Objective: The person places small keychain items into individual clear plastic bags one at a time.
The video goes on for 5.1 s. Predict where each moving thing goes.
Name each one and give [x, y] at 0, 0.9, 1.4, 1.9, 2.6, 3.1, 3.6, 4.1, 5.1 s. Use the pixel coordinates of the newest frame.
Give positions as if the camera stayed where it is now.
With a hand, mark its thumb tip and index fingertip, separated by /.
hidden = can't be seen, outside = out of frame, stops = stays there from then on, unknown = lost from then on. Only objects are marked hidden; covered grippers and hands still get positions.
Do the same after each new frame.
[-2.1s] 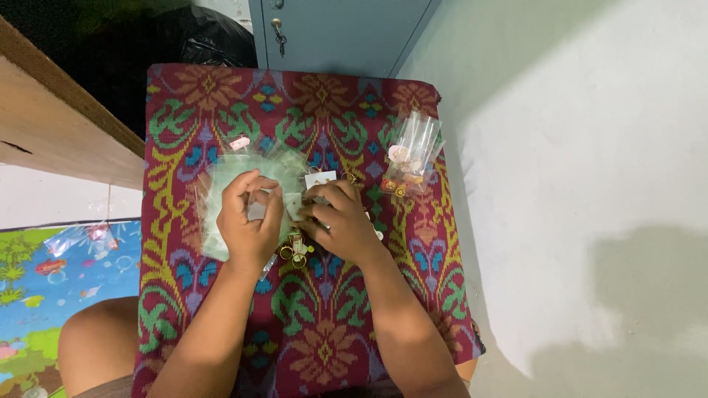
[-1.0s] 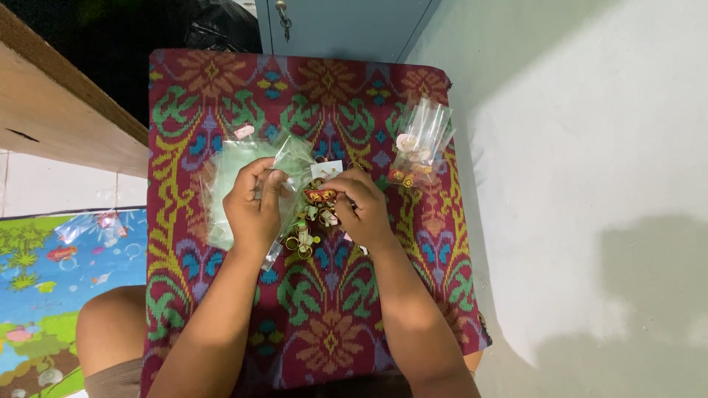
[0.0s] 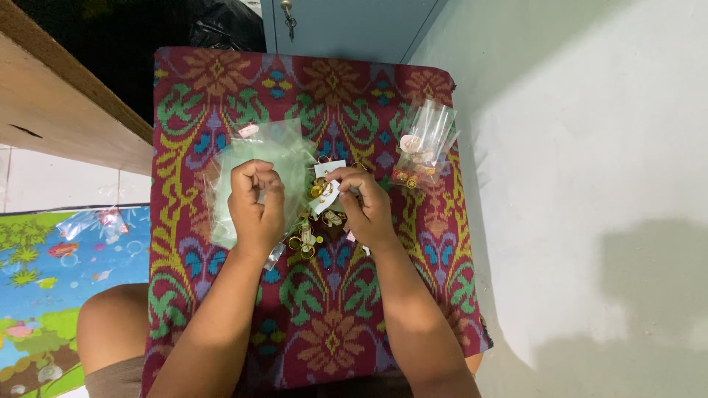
left hand: [274, 181]/[270, 166] [328, 199]/[314, 173] [324, 194]/[318, 181] [313, 189]/[319, 184] [316, 185]/[323, 186] [319, 188]/[322, 187] [315, 185]/[317, 180] [310, 185]/[314, 182] [321, 192]/[325, 190]
right hand: [344, 185]/[339, 192] [351, 184]/[349, 172] [339, 193]/[337, 173] [336, 192]/[332, 191] [329, 204]/[323, 189] [342, 190]/[327, 189] [328, 201]/[333, 182] [322, 197]/[328, 194] [341, 190]/[340, 200]

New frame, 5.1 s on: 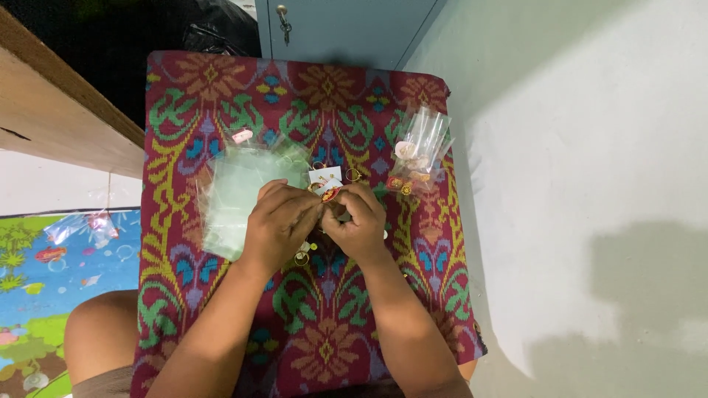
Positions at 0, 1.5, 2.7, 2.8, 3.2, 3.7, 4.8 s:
right hand: [337, 198]/[335, 208] [342, 199]/[339, 206] [327, 201]/[332, 206] [328, 199]/[334, 204] [329, 199]/[327, 201] [330, 194]/[327, 193] [331, 198]/[330, 193]

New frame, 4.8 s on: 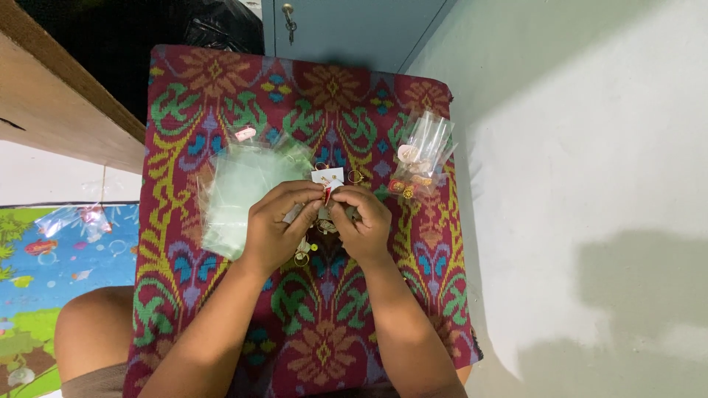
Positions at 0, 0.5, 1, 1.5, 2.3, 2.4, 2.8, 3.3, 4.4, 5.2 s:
right hand: [335, 199]/[333, 194] [335, 199]/[332, 193] [331, 200]/[331, 199] [334, 200]/[332, 200] [336, 201]/[348, 203] [337, 201]/[350, 203] [338, 203]/[348, 204] [340, 202]/[347, 202] [329, 202]/[329, 204] [337, 198]/[339, 198]

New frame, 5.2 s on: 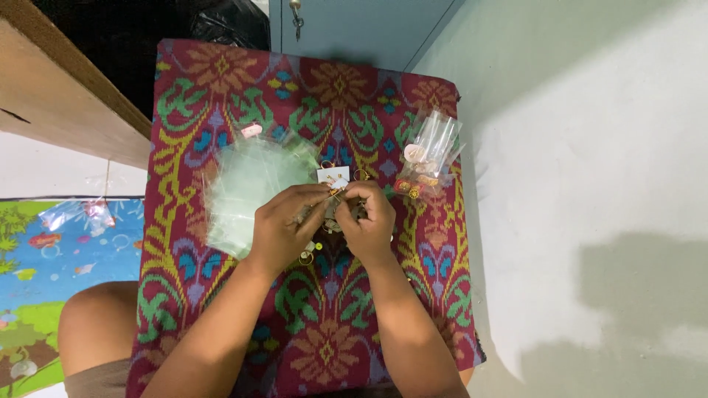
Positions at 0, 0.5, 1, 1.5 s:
left hand: [324, 200]/[326, 194] [323, 198]/[325, 192] [290, 175]/[293, 173] [298, 197]/[286, 167]
right hand: [346, 198]/[347, 198] [341, 196]/[346, 184] stops

